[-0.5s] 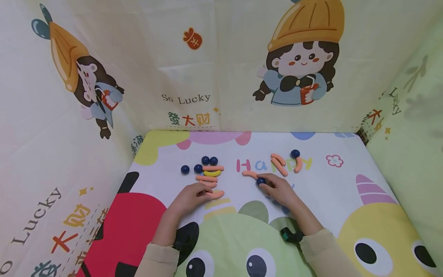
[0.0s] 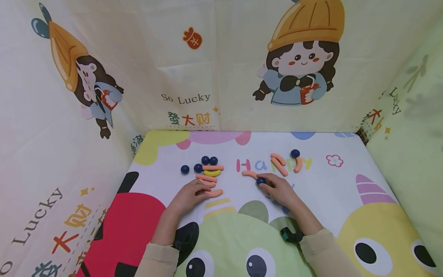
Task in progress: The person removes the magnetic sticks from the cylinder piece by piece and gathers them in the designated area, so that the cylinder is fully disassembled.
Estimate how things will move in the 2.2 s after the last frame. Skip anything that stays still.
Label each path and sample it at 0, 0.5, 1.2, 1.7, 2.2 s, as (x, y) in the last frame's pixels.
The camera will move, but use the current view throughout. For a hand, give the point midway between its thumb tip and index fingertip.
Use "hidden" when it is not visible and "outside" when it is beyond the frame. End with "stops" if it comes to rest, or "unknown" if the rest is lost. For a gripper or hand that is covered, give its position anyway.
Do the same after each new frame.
left hand: (210, 194) (211, 193) (232, 178) (244, 175) (247, 177)

